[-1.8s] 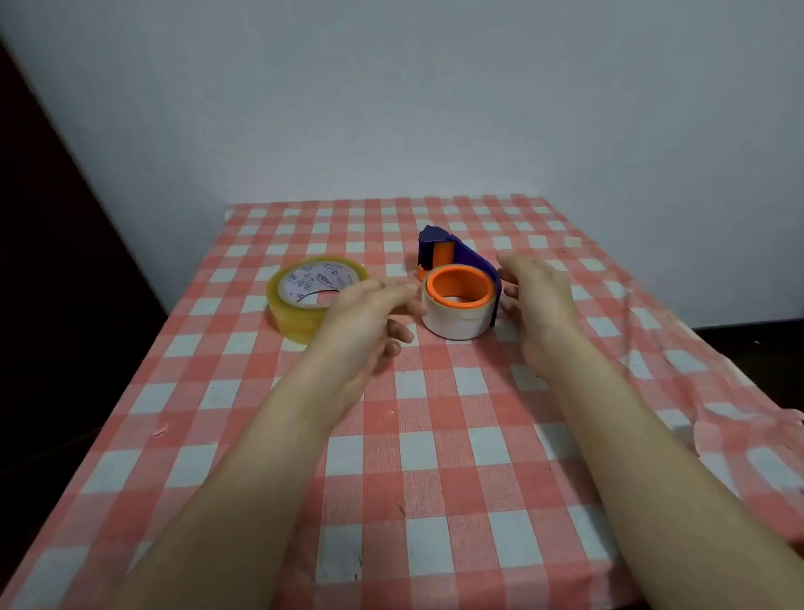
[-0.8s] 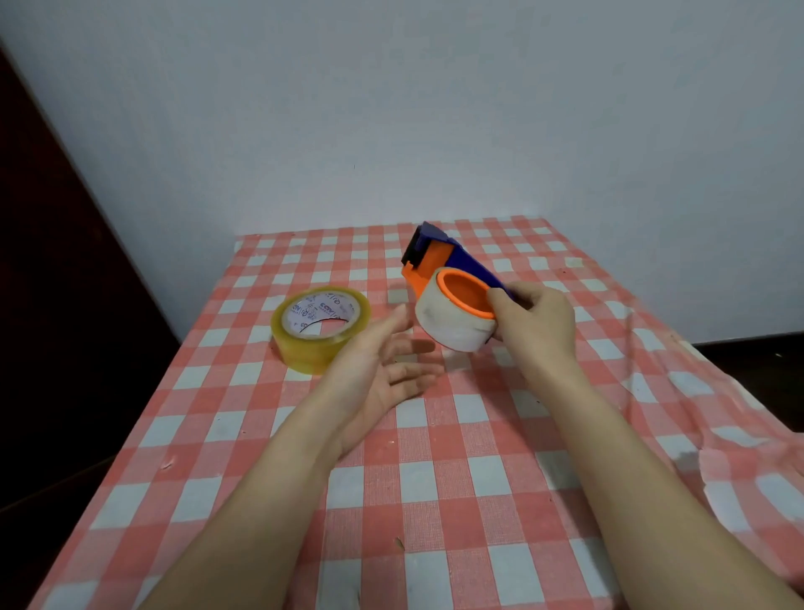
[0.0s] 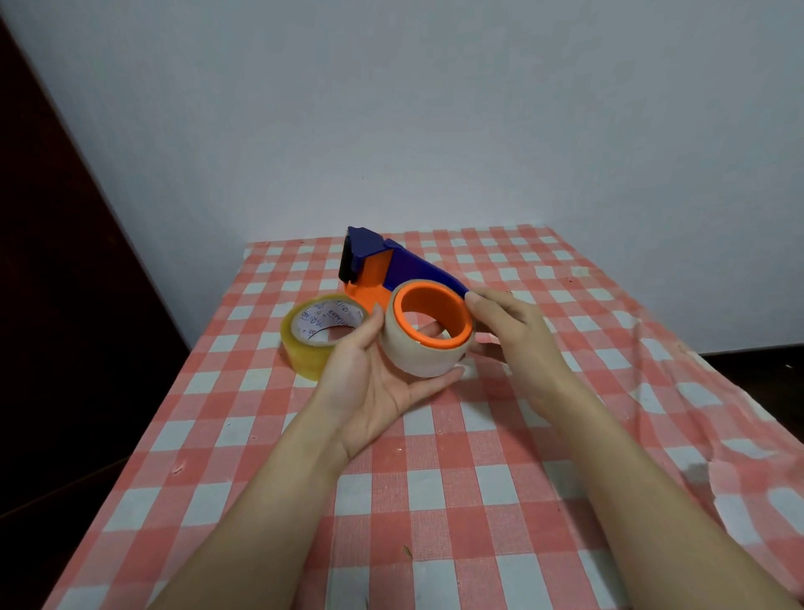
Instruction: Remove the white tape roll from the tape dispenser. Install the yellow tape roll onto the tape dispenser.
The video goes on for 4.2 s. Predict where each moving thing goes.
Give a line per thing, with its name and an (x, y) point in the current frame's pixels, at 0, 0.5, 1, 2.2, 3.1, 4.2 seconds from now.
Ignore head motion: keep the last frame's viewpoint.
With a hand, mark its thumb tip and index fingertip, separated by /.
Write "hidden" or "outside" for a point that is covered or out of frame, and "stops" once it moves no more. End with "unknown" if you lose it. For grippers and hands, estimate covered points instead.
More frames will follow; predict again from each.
orange and blue tape dispenser: (400, 287) (408, 296) (394, 301) (387, 307) (380, 296) (344, 269)
white tape roll: (428, 331) (438, 343) (442, 334) (446, 307) (523, 305) (524, 333)
left hand: (386, 305)/(433, 307) (402, 318)/(442, 311) (403, 321)/(435, 313) (404, 323)/(410, 298) (402, 331)/(395, 297) (361, 293)/(354, 269)
right hand: (465, 293)/(440, 293) (500, 273)/(493, 286) (471, 293)/(459, 280) (446, 315)/(458, 260) (503, 292)/(551, 267) (482, 317)/(479, 277)

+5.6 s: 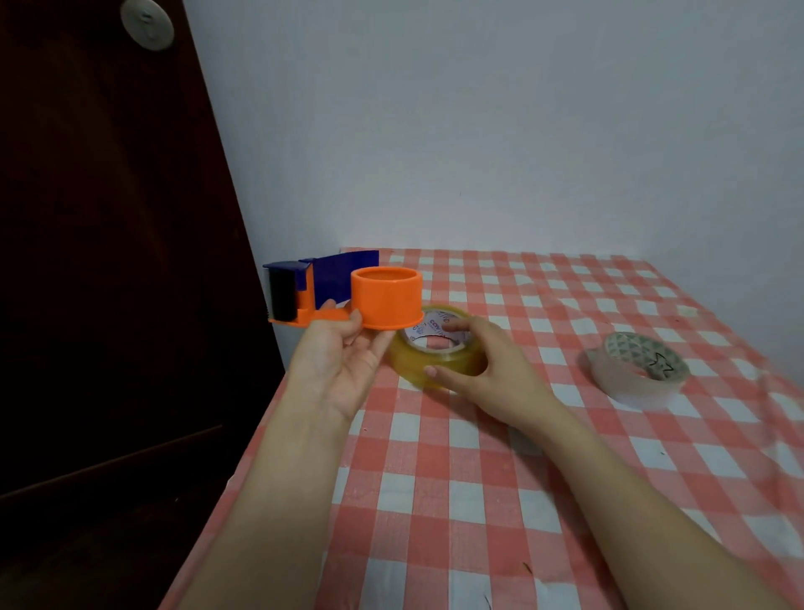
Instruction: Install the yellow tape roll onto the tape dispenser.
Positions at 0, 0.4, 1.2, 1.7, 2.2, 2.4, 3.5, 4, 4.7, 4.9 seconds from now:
orange and blue tape dispenser: (344, 292) (335, 294) (328, 293) (377, 296) (409, 303) (412, 304) (413, 299) (410, 292) (403, 282) (404, 279)
yellow tape roll: (436, 346) (437, 345) (475, 312) (511, 273) (512, 272) (510, 275) (468, 302) (463, 301) (450, 312) (452, 313)
left hand: (369, 316)/(348, 291) (359, 318)/(332, 290) (353, 319)/(322, 293) (391, 320)/(371, 293) (411, 312)/(406, 301) (413, 313)/(413, 302) (406, 294)/(421, 295) (401, 284)/(417, 288) (416, 296)/(420, 283) (428, 298)/(419, 277)
right hand: (429, 367)/(443, 322) (430, 369)/(446, 345) (478, 318)/(496, 314) (556, 265)/(532, 274) (566, 261)/(543, 269) (559, 264)/(531, 272) (497, 292)/(492, 308) (499, 299)/(487, 311) (486, 309)/(483, 320) (488, 308)/(469, 316)

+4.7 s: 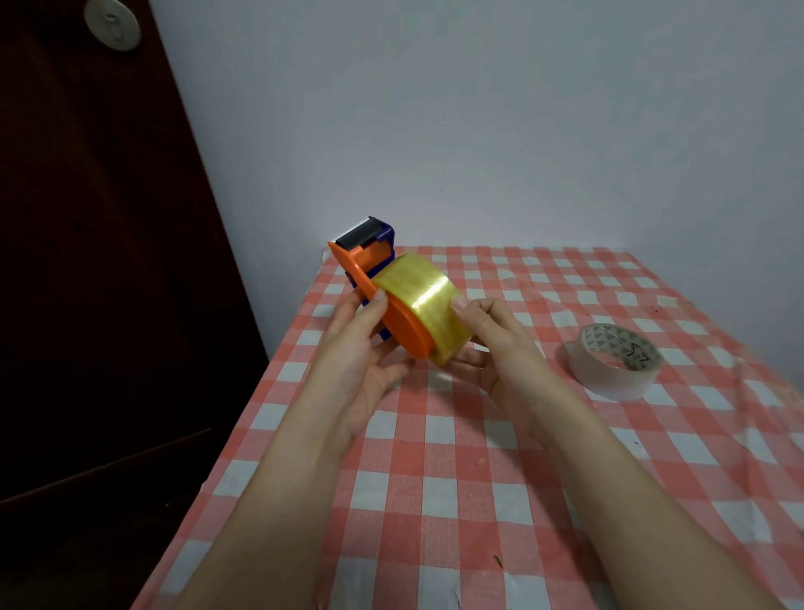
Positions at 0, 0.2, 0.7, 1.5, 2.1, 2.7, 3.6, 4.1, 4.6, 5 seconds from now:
orange and blue tape dispenser: (376, 279) (376, 277) (367, 278) (364, 281) (375, 301) (384, 286) (379, 272) (383, 273) (382, 280) (388, 278)
yellow tape roll: (422, 308) (424, 309) (415, 308) (408, 310) (421, 333) (426, 329) (421, 321) (421, 321) (420, 330) (427, 323)
left hand: (388, 293)/(393, 279) (399, 295)/(392, 274) (392, 294)/(384, 275) (378, 286)/(395, 291) (400, 300)/(391, 306) (410, 305)/(394, 268) (470, 356)/(388, 255) (471, 356)/(385, 252) (468, 371)/(384, 260) (473, 366)/(385, 253)
right hand: (454, 304)/(455, 315) (455, 303)/(443, 311) (473, 284)/(428, 314) (436, 326)/(420, 326) (447, 314)/(415, 325) (444, 319)/(416, 315) (437, 330)/(410, 324) (437, 319)/(411, 321) (433, 336)/(406, 332) (436, 322)/(413, 325)

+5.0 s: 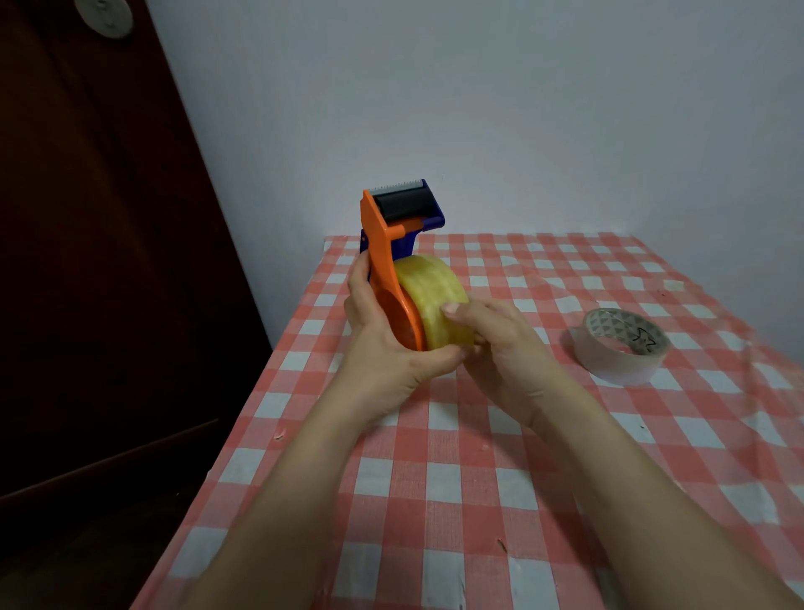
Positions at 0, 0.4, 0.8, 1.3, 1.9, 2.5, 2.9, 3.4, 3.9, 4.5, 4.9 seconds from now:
orange and blue tape dispenser: (388, 264) (385, 265) (394, 265) (398, 268) (395, 267) (388, 263) (388, 267) (385, 265) (359, 263) (360, 272) (378, 272)
yellow tape roll: (428, 309) (426, 310) (433, 307) (437, 308) (437, 307) (432, 306) (429, 310) (429, 310) (411, 310) (416, 289) (438, 273)
left hand: (476, 352)/(385, 239) (463, 350)/(376, 240) (460, 351)/(378, 240) (462, 356)/(380, 244) (468, 354)/(380, 241) (467, 353)/(375, 239) (465, 357)/(376, 242) (475, 360)/(380, 238) (461, 332)/(362, 247) (339, 252)/(395, 265) (371, 265)/(398, 271)
right hand: (438, 308)/(415, 312) (432, 319)/(408, 310) (433, 306)/(406, 304) (444, 322)/(415, 306) (442, 298)/(409, 297) (450, 289)/(410, 296) (451, 313)/(434, 316) (456, 326)/(406, 308) (469, 329)/(421, 281) (411, 330)/(414, 299) (450, 298)/(455, 263)

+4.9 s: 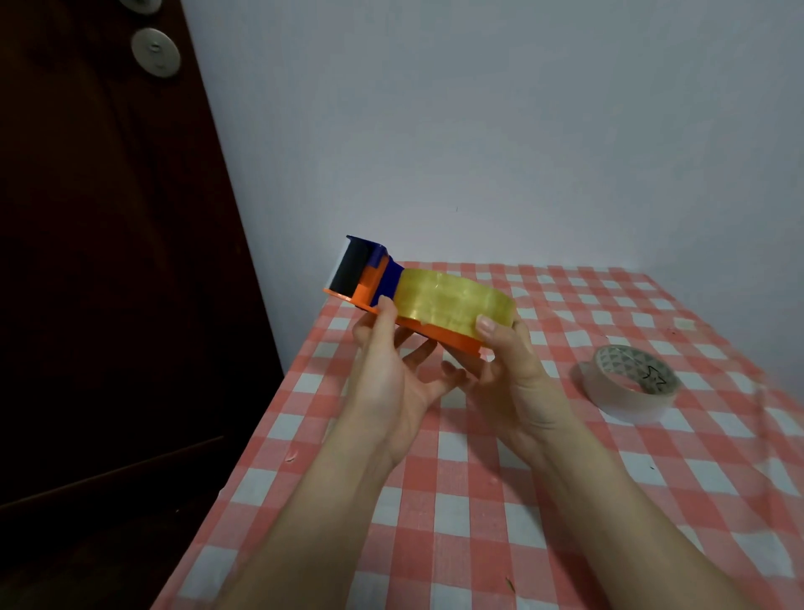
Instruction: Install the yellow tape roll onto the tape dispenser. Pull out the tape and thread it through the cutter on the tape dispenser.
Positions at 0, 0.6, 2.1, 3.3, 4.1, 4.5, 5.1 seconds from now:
orange and blue tape dispenser: (394, 302) (422, 317) (437, 304) (387, 294) (434, 318) (420, 325) (397, 319)
yellow tape roll: (454, 306) (517, 282) (433, 373) (427, 353) (454, 381) (447, 392) (437, 380)
left hand: (389, 295)/(413, 301) (395, 305)/(403, 309) (415, 284)/(441, 299) (465, 360)/(395, 278) (471, 360)/(437, 302) (483, 412)/(425, 307) (485, 400)/(405, 293)
right hand: (466, 332)/(469, 296) (554, 289)/(517, 276) (450, 313)/(421, 331) (448, 317)/(431, 356) (470, 330)/(479, 323) (451, 340)/(447, 312) (442, 355)/(439, 352)

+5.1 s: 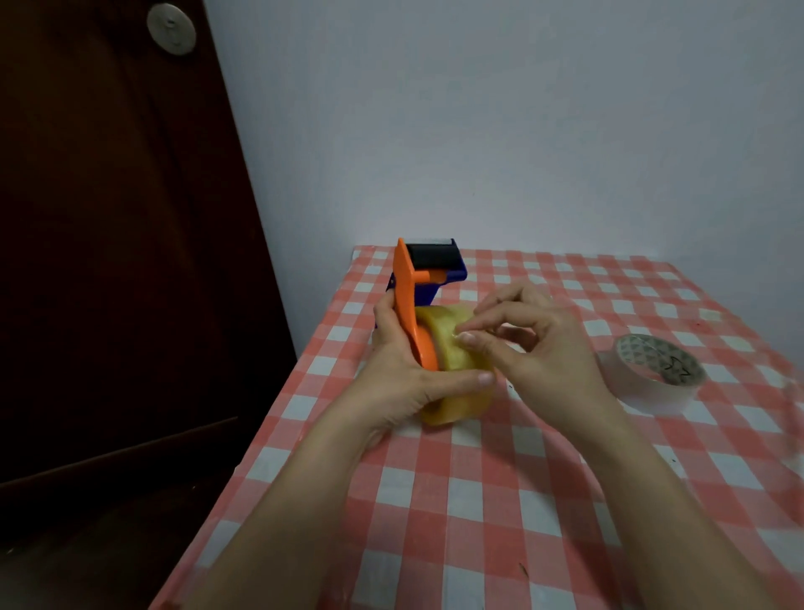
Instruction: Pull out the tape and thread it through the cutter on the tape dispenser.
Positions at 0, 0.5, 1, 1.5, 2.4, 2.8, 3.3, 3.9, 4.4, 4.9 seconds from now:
orange and blue tape dispenser: (413, 302) (439, 306) (450, 307) (452, 308) (434, 299) (430, 298) (453, 302) (453, 302) (462, 305) (462, 304)
yellow tape roll: (452, 365) (461, 372) (471, 367) (472, 377) (450, 372) (447, 371) (468, 377) stops
left hand: (503, 385)/(421, 276) (491, 395)/(443, 285) (506, 416)/(452, 278) (500, 377)/(456, 286) (482, 343)/(440, 278) (476, 332)/(436, 275) (506, 387)/(456, 275) (502, 360)/(456, 282) (511, 377)/(467, 284) (497, 332)/(470, 285)
right hand: (458, 339)/(455, 336) (464, 326)/(459, 333) (484, 311)/(472, 313) (482, 304)/(473, 305) (491, 297)/(463, 291) (453, 328)/(451, 290) (511, 296)/(500, 295) (513, 289)/(505, 295) (533, 281)/(524, 285) (540, 277)/(529, 288)

